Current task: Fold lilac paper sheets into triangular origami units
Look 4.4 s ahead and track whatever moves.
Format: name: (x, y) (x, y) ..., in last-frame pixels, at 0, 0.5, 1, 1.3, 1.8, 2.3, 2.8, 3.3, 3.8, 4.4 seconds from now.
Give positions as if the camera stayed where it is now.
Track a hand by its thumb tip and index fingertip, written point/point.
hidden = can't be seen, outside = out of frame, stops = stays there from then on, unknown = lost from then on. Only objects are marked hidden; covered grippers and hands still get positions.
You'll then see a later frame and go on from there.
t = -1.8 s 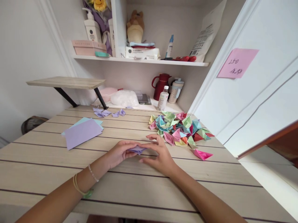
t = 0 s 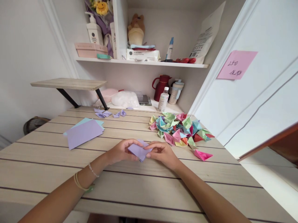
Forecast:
folded lilac origami paper: (140, 150) (143, 151) (144, 148) (146, 148) (147, 148) (145, 154) (144, 155) (144, 156) (142, 149) (145, 150)
left hand: (139, 160)/(143, 147) (139, 150)/(140, 146) (138, 157)/(141, 146) (138, 151)/(139, 146) (140, 147)/(139, 144) (142, 151)/(143, 154) (144, 154)/(144, 155) (142, 156)/(144, 157) (141, 149)/(142, 151) (142, 155)/(143, 155)
right hand: (148, 158)/(145, 150) (148, 152)/(147, 148) (151, 152)/(149, 148) (152, 149)/(151, 149) (150, 145)/(153, 148) (147, 150)/(145, 146) (146, 153)/(144, 146) (148, 153)/(145, 144) (154, 142)/(152, 147) (154, 142)/(153, 147)

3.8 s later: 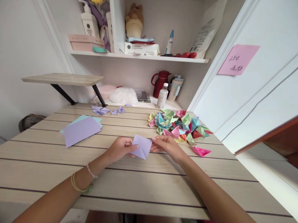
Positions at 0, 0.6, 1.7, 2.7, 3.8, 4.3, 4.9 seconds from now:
folded lilac origami paper: (141, 146) (144, 147) (144, 146) (140, 138) (143, 150) (147, 150) (147, 152)
left hand: (139, 147)/(141, 148) (140, 152)/(142, 152) (141, 151)/(142, 150) (140, 143)/(139, 148) (142, 156)/(142, 158) (142, 153)/(144, 156) (141, 152)/(145, 155)
right hand: (153, 139)/(151, 144) (153, 139)/(151, 144) (153, 140)/(153, 134) (146, 144)/(150, 149) (145, 147)/(143, 148) (145, 149)/(141, 147) (146, 154)/(142, 148)

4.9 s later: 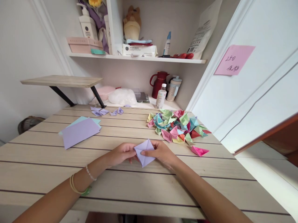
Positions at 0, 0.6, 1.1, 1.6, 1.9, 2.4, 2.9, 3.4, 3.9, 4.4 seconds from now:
folded lilac origami paper: (145, 152) (145, 154) (143, 150) (142, 144) (143, 142) (142, 141) (141, 140) (141, 137) (140, 140) (137, 142)
left hand: (139, 152)/(143, 155) (139, 153)/(140, 156) (139, 150)/(138, 154) (137, 145)/(137, 149) (137, 144)/(138, 147) (136, 143)/(137, 146) (135, 143)/(138, 139) (136, 144)/(136, 141) (137, 144)/(137, 144) (138, 145)/(137, 137)
right hand: (144, 154)/(141, 149) (143, 157)/(141, 151) (144, 153)/(144, 146) (143, 150)/(144, 145) (142, 151)/(145, 142) (144, 149)/(145, 139) (150, 141)/(148, 141) (150, 139)/(149, 142) (147, 141)/(146, 144) (145, 143)/(144, 137)

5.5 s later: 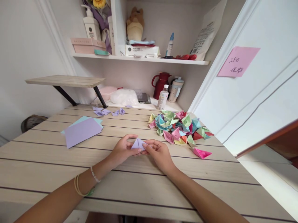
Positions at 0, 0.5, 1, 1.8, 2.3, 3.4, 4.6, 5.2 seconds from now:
folded lilac origami paper: (139, 144) (141, 143) (141, 145) (136, 145) (138, 144) (139, 144) (140, 156) (139, 154)
left hand: (141, 150)/(138, 138) (141, 147)/(136, 138) (141, 150)/(140, 143) (139, 145)/(136, 134) (136, 140)/(139, 137) (138, 141)/(140, 139) (141, 148)/(146, 145) (140, 148)/(137, 135)
right hand: (146, 145)/(143, 144) (148, 143)/(146, 140) (146, 146)/(145, 144) (145, 146)/(142, 141) (145, 145)/(144, 141) (147, 147)/(146, 140) (147, 154)/(140, 151) (144, 151)/(143, 149)

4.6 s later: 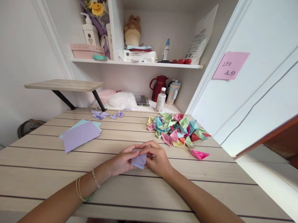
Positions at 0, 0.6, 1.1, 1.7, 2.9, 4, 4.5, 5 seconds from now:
folded lilac origami paper: (139, 159) (138, 157) (140, 148) (142, 151) (145, 149) (144, 158) (145, 151) (143, 143)
left hand: (140, 151)/(145, 148) (139, 151)/(136, 137) (138, 150)/(134, 144) (138, 150)/(138, 151) (140, 150)/(140, 152) (142, 154)/(141, 159) (143, 157)/(144, 156) (140, 151)/(141, 146)
right hand: (146, 157)/(138, 154) (142, 154)/(141, 152) (145, 151)/(145, 147) (146, 147)/(147, 150) (147, 147)/(145, 143) (144, 149)/(142, 151) (149, 143)/(145, 141) (146, 149)/(144, 148)

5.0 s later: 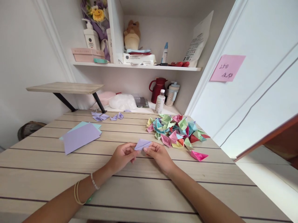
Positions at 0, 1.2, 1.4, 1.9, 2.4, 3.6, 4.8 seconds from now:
folded lilac origami paper: (142, 144) (140, 147) (140, 147) (139, 153) (138, 158) (140, 152) (139, 154)
left hand: (140, 153)/(140, 147) (137, 150)/(137, 147) (138, 151)/(139, 144) (141, 154)/(142, 153) (139, 151)/(139, 154) (138, 150)/(141, 153) (140, 155)/(141, 154)

